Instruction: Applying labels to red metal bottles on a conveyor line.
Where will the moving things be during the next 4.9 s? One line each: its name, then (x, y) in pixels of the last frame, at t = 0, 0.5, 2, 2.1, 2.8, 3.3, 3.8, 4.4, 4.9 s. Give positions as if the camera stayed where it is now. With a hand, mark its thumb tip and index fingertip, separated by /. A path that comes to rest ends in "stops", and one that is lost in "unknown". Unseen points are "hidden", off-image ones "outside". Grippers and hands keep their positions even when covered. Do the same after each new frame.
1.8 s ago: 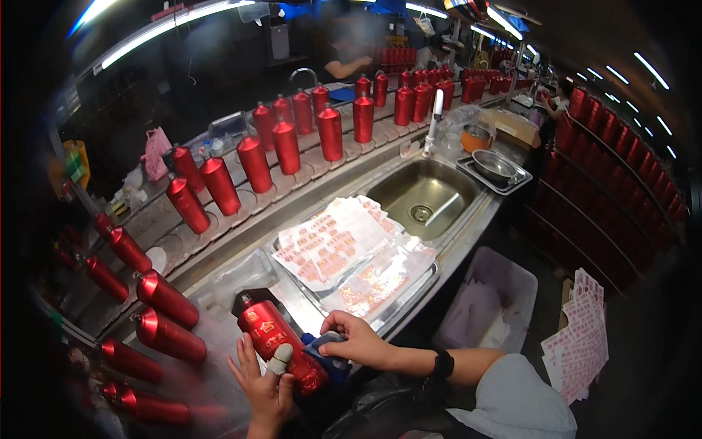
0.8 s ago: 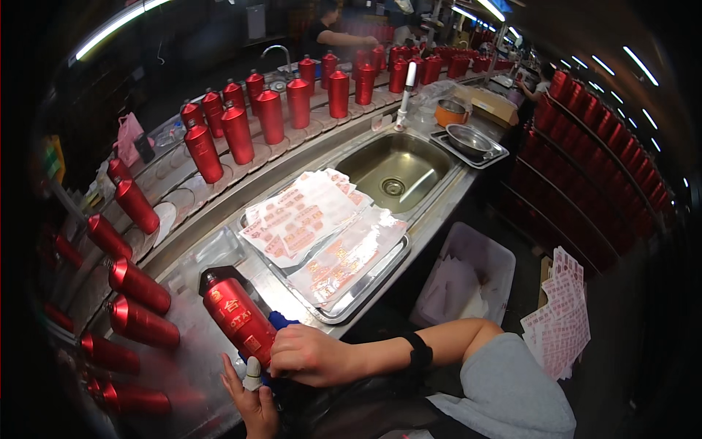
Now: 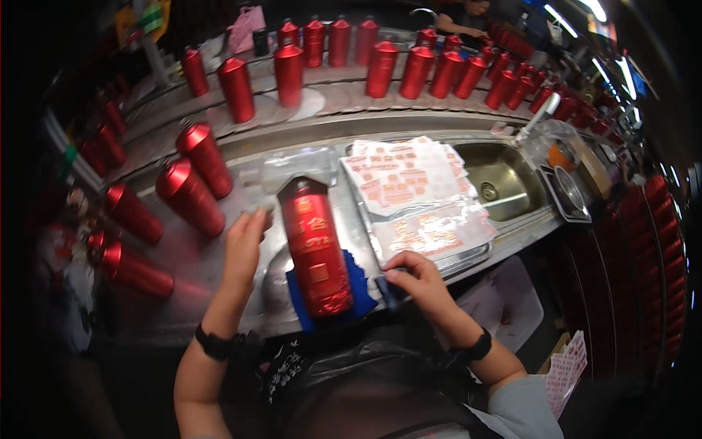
red metal bottle with gold lettering: (316, 252) (323, 250) outside outside outside outside outside outside hidden
left hand: (258, 211)/(271, 218) (308, 176)/(312, 191) outside outside outside outside outside outside (172, 225)/(147, 212)
right hand: (387, 277)/(385, 268) (352, 308)/(354, 255) (276, 248)/(249, 211) (275, 245)/(247, 208) (239, 245)/(206, 221) (166, 285)/(146, 261) (172, 252)/(156, 233) (259, 244)/(237, 219) (368, 221)/(361, 196)

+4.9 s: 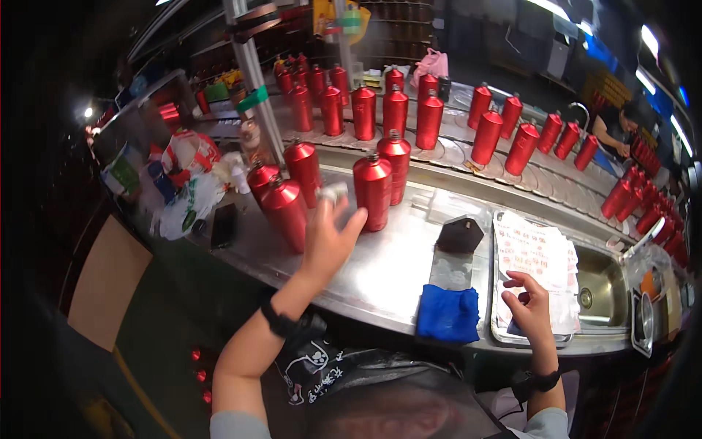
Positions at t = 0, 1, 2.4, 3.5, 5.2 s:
red metal bottle: (373, 192) (411, 274) (362, 194) (362, 194) (463, 294)
left hand: (356, 213)/(336, 189) (386, 198)/(402, 205) (269, 183)/(260, 174) (281, 182)/(257, 174) (482, 255)/(459, 251)
right hand: (504, 296)/(509, 273) (437, 317)/(448, 261) (455, 294)/(465, 257) (490, 308)/(497, 280) (473, 336)/(478, 289)

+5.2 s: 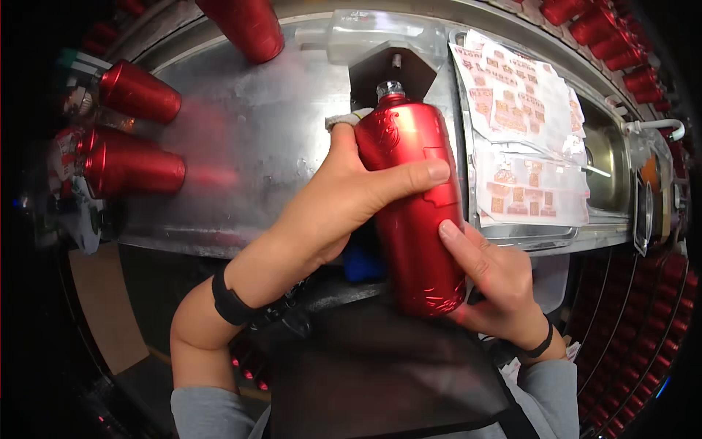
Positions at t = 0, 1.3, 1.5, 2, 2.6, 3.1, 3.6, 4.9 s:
red metal bottle: (415, 203) (383, 174) (381, 175) (382, 176) (373, 177) (375, 171) (375, 172) (394, 175)
small dark blue squeegee: hidden (544, 154) (538, 137) (567, 121) (594, 139) (594, 193) (602, 180) (495, 200)
gold-lettered decal label: hidden hidden hidden (554, 92) (580, 108) (579, 167) (588, 152) (400, 165)
left hand: (443, 160)/(394, 133) (414, 173)/(375, 126) (415, 174)/(374, 124) (416, 175)/(373, 119) (409, 173)/(369, 120) (402, 165)/(365, 118) (404, 166)/(372, 125) (365, 161)/(366, 123)
right hand: (438, 290)/(441, 226) (541, 114)/(536, 99) (537, 103)/(529, 93) (562, 91)/(568, 90) (594, 110)/(595, 112) (584, 169)/(587, 171) (598, 150)/(603, 153) (436, 143)/(434, 125)

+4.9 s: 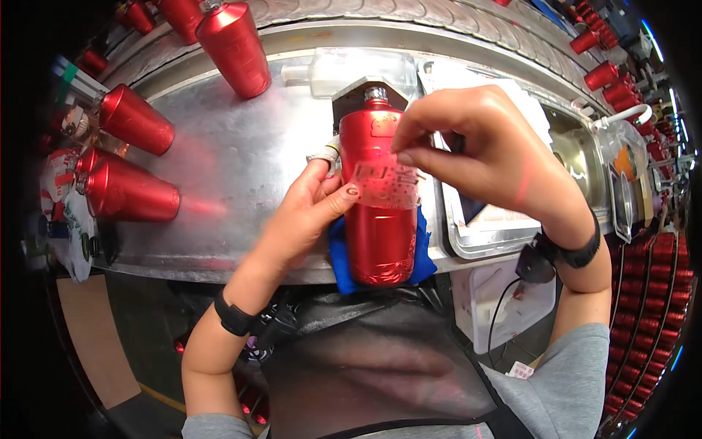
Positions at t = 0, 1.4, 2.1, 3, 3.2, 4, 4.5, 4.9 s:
gold-lettered decal label: (385, 183) (383, 165) (383, 166) (383, 172) stops
left hand: (354, 184)/(351, 151) (369, 184)/(350, 145) (384, 186)/(360, 155) (381, 195)/(358, 162) (383, 195)/(360, 165) (382, 201)/(359, 164) (392, 197)/(361, 163) (392, 200)/(362, 163)
right hand: (415, 160)/(412, 145) (394, 182)/(412, 124) (386, 134)/(400, 120) (392, 144)/(404, 115) (384, 149)/(398, 121) (387, 154)/(399, 123) (388, 147)/(398, 121) (385, 148)/(399, 124)

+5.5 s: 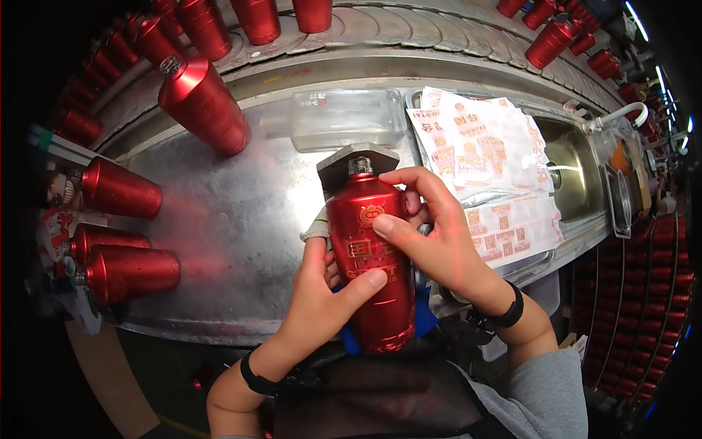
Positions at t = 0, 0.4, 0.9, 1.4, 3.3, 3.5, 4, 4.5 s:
left hand: (380, 270)/(348, 222) (362, 214)/(336, 180) (358, 210)/(337, 177) (363, 209)/(339, 176) (363, 241)/(336, 197) (371, 241)/(332, 192) (376, 278)/(337, 218) (374, 272)/(340, 218)
right hand: (375, 225)/(390, 189) (375, 221)/(385, 189) (380, 206)/(384, 187) (376, 207)/(386, 187) (393, 237)/(398, 182) (387, 236)/(395, 183) (391, 269)/(400, 205) (387, 273)/(400, 203)

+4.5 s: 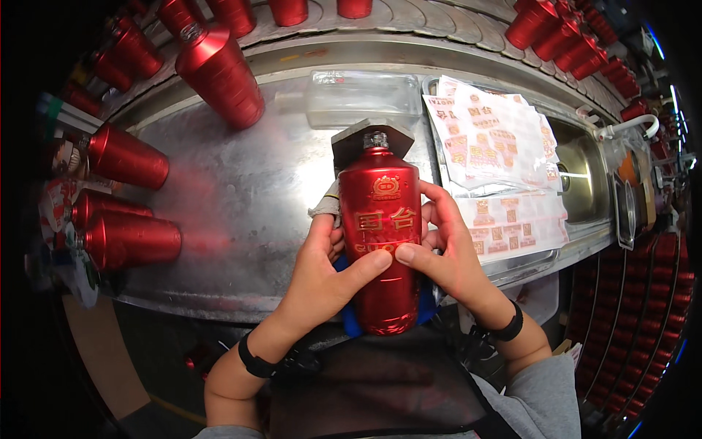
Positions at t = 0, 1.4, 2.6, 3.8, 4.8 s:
small dark blue squeegee: hidden (444, 266) hidden hidden (461, 219)
left hand: (383, 249)/(351, 194) (387, 225)/(340, 169) (364, 213)/(331, 174) (368, 213)/(336, 170) (382, 259)/(344, 194)
right hand: (396, 251)/(413, 184) (414, 210)/(410, 185) (398, 209)/(407, 185) (405, 217)/(408, 185) (475, 184)/(451, 179)

